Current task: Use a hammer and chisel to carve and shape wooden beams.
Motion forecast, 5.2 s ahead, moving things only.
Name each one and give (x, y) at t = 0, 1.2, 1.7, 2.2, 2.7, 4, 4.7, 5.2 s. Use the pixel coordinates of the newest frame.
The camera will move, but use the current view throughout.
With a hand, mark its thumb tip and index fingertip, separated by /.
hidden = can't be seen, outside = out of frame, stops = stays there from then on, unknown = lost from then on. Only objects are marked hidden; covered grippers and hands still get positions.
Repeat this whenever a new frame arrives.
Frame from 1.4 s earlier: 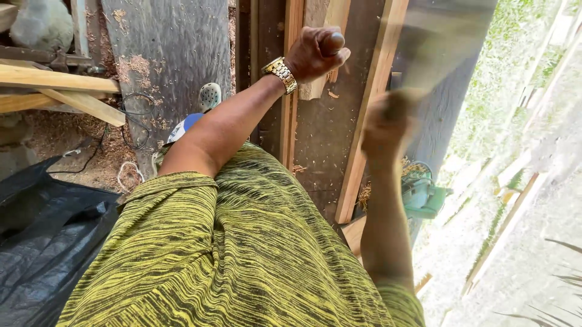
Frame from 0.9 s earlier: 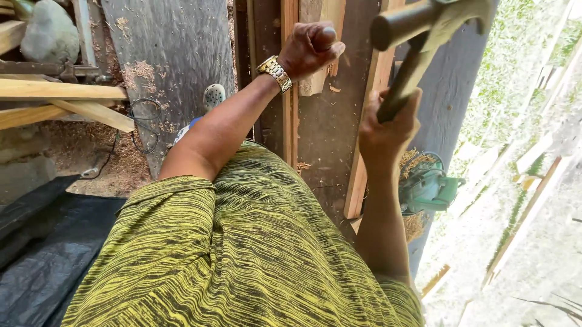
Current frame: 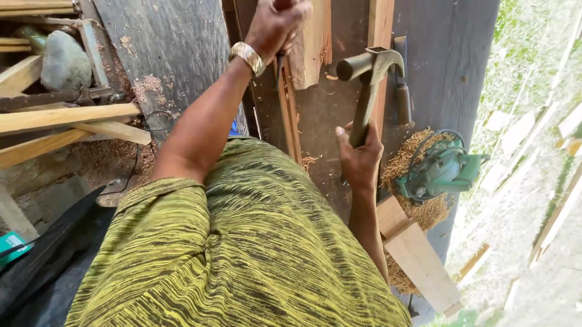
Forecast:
claw hammer: (366, 102) (363, 93) (537, 56) (336, 65) (567, 81) (369, 101) (366, 114) (362, 114)
narrow chisel with round reddish-brown handle: (282, 27) (294, 24) (289, 28) (297, 48) (295, 36) (298, 89) (265, 16) (267, 17)
left hand: (305, 8)/(297, 24) (318, 16)/(303, 27) (312, 20)/(297, 29) (315, 38)/(309, 38) (318, 30)/(302, 35) (310, 73)/(303, 79) outside/(278, 11) outside/(281, 14)
right hand: (339, 130)/(350, 130) (339, 124)/(352, 125) (457, 29)/(488, 30) (344, 96)/(356, 85) (448, 63)/(450, 71) (344, 125)/(355, 124) (342, 133)/(352, 131) (339, 135)/(349, 136)

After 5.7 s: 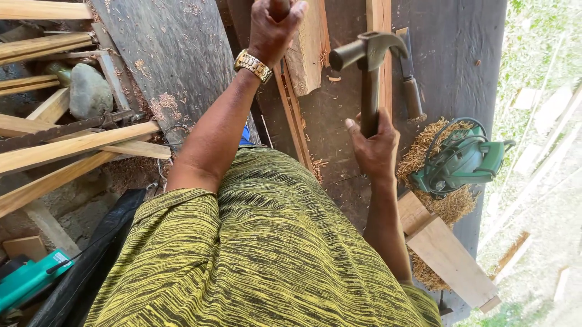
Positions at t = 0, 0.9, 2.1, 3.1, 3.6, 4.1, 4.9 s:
claw hammer: (370, 95) (340, 47) outside (326, 69) (370, 127) (348, 134) (352, 129)
narrow chisel with round reddish-brown handle: (278, 18) (290, 26) (287, 33) (289, 46) (297, 84) (271, 15) (269, 13)
left hand: (300, 4)/(293, 15) (311, 24)/(299, 31) (311, 27)/(295, 36) (312, 40)/(310, 36) (322, 91)/(302, 93) (298, 3)/(290, 16) outside/(290, 11)
right hand: (349, 121)/(362, 121) (342, 87)/(360, 70) (552, 26)/(537, 39) (327, 97)/(339, 85) (347, 141)/(358, 141) (329, 151)/(339, 151) (333, 147)/(343, 147)

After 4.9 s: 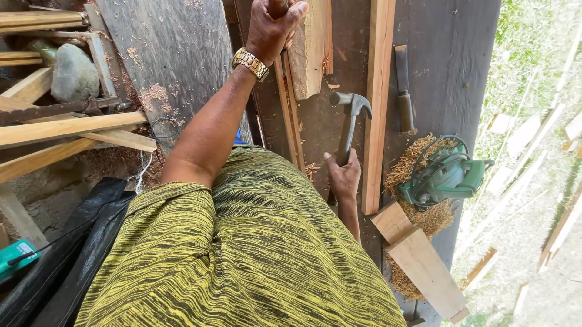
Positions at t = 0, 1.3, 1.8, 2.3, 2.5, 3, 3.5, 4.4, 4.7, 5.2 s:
claw hammer: (346, 138) (495, 49) (344, 63) (425, 59) (465, 56) (562, 64) (333, 73) (364, 94) (402, 118) (381, 119)
narrow chisel with round reddish-brown handle: (277, 18) (301, 30) (301, 37) (295, 34) (301, 39) (301, 41) (300, 47) (312, 99) (315, 61) (274, 18)
left hand: (303, 7)/(298, 18) (325, 25)/(311, 33) (323, 32)/(313, 34) (319, 27)/(303, 35) (323, 34)/(310, 41) (326, 36)/(310, 44) (326, 40)/(316, 44) (321, 99)/(317, 107) (326, 65)/(320, 70) (297, 2)/(294, 11)
right hand: (327, 155)/(336, 156) (418, 78)/(445, 74) (346, 92)/(359, 83) unknown

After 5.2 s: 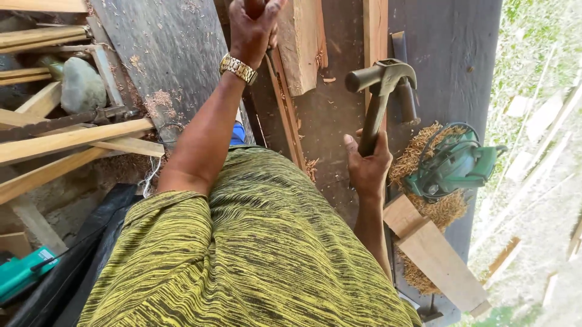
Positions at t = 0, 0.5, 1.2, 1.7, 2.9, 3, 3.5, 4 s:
claw hammer: (374, 116) (370, 117) (381, 95) (542, 71) (328, 61) (367, 39) (320, 67) (357, 136)
narrow chisel with round reddish-brown handle: (259, 22) (261, 20) (288, 20) (284, 22) (287, 34) (288, 37) (282, 42) (289, 87)
left hand: (281, 4)/(279, 13) outside/(278, 9) (315, 11)/(298, 25) (309, 13)/(294, 21) (309, 36)/(302, 37) (311, 28)/(298, 34) (312, 42)/(307, 29) (309, 81)/(294, 84)
right hand: (348, 137)/(362, 135) (343, 138)/(357, 138) (351, 122)/(370, 119) (541, 19)/(520, 53) (328, 95)/(342, 84) (348, 85)/(367, 77) (322, 95)/(331, 86) (338, 147)/(349, 151)

